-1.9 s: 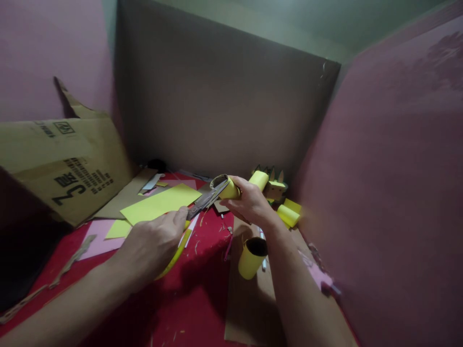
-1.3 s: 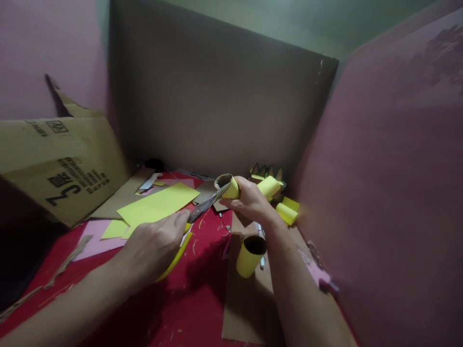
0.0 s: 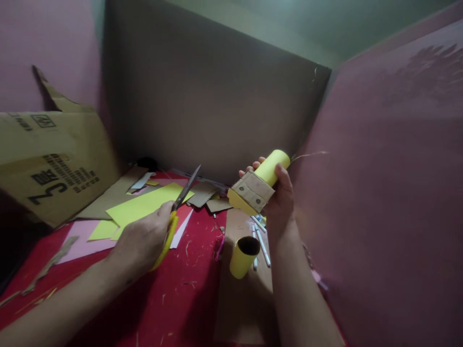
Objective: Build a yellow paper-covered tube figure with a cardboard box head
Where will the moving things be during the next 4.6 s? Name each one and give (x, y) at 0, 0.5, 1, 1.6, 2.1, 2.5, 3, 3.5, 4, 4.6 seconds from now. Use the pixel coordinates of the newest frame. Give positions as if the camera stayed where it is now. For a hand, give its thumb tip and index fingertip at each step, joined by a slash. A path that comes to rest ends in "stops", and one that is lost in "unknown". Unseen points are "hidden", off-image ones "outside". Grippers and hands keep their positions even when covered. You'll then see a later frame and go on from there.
scissors with red and yellow handles: (174, 212) (176, 211) (181, 212) (184, 216) (184, 217) (186, 222) stops
yellow tube figure with cardboard box head: (259, 183) (243, 188) (237, 193) (246, 196) (246, 195) (249, 196) (248, 196) (248, 195) (248, 196) (250, 198)
left hand: (168, 218)/(172, 213) (171, 220)/(180, 205) (175, 219)/(179, 201) (177, 222)/(184, 213) (176, 224)/(183, 210) (178, 231)/(185, 221) unknown
right hand: (274, 164)/(256, 157) (239, 174)/(243, 166) (219, 194)/(223, 184) (216, 203)/(219, 195) (215, 201)/(218, 192) (215, 198)/(220, 190) (215, 199)/(220, 190) (216, 199)/(219, 189) (214, 199)/(218, 191) (218, 199)/(217, 180)

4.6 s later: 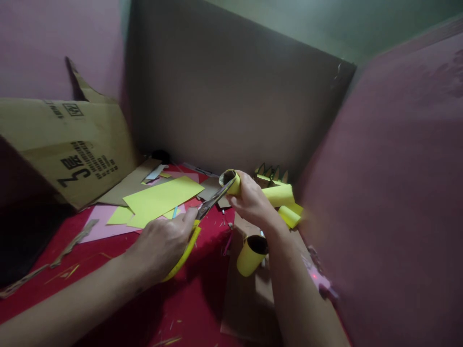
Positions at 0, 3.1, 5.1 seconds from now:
yellow tube figure with cardboard box head: (262, 196) (266, 302) (187, 316)
right hand: (230, 194)/(229, 175) (244, 268)/(241, 251) (178, 277)/(190, 257)

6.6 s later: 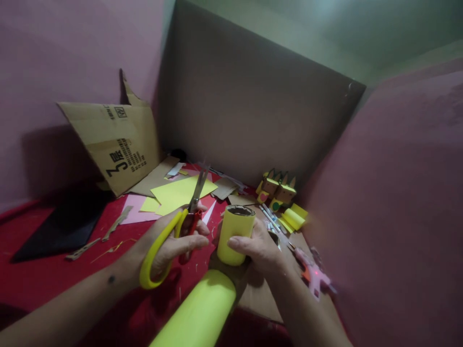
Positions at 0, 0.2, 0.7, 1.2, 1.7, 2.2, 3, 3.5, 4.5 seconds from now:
scissors with red and yellow handles: (185, 218) (190, 217) (182, 235) (175, 244) stops
yellow tube figure with cardboard box head: (221, 275) (222, 271) (237, 232) (238, 196) (239, 186) (248, 221) (245, 219) (229, 222) (229, 227)
short yellow paper-covered tube: (273, 238) (273, 238) (273, 238) (273, 238) (273, 238) (265, 250) (264, 252) (239, 262) (238, 265)
left hand: (210, 235)/(206, 217) (210, 229)/(205, 218) (183, 237)/(185, 231) (243, 231)/(221, 202) (221, 199)/(216, 167) (229, 226)/(233, 197) (231, 227)/(232, 197) (212, 226)/(224, 196) (210, 239)/(224, 220)
right hand: (226, 242)/(223, 226) (232, 230)/(228, 218) (249, 204)/(239, 208) (254, 194)/(242, 198) (280, 231)/(287, 216) (258, 255)/(260, 238) (257, 261)/(258, 235) (231, 276)/(232, 241) (235, 269)/(236, 249)

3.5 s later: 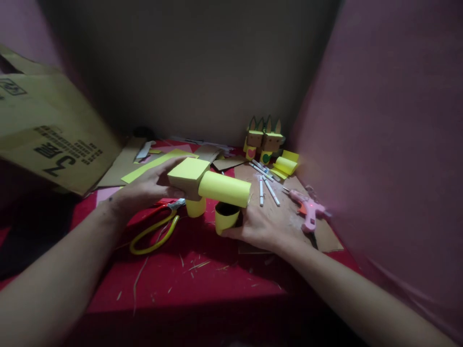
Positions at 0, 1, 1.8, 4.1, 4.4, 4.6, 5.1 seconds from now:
left hand: (187, 194)/(194, 160) (190, 208)/(203, 185) (191, 216)/(204, 203) (162, 172)/(172, 169) (171, 189)/(184, 175) (180, 205)/(200, 181) (190, 222)/(209, 197)
right hand: (221, 233)/(216, 203) (224, 226)/(222, 208) (244, 228)/(233, 206) (262, 190)/(265, 210) (264, 203)/(264, 185) (234, 230)/(255, 175) (224, 219)/(247, 176)

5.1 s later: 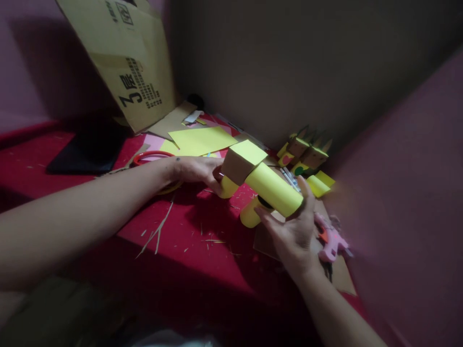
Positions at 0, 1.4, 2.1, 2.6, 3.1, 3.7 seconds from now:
yellow tube figure with cardboard box head: (255, 175) (255, 177) (251, 174) (247, 172) (245, 171) (244, 170)
left hand: (222, 196)/(245, 181) (225, 197)/(240, 184) (226, 193)/(239, 177) (228, 192)/(240, 172) unknown
right hand: (257, 207)/(298, 176) (250, 213)/(257, 199) (252, 212)/(256, 192) (247, 219)/(249, 200) (247, 218)/(250, 196) (246, 220)/(249, 194)

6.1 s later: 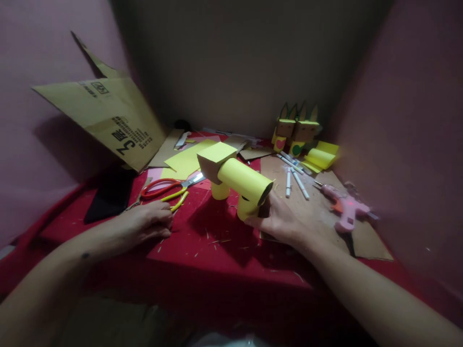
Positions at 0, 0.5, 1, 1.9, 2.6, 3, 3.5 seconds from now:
right hand: (245, 220)/(247, 190) (245, 222)/(245, 191) (246, 223)/(245, 190) (258, 225)/(275, 168) (288, 152)/(283, 151) (285, 160)/(282, 172) (278, 181)/(275, 173)

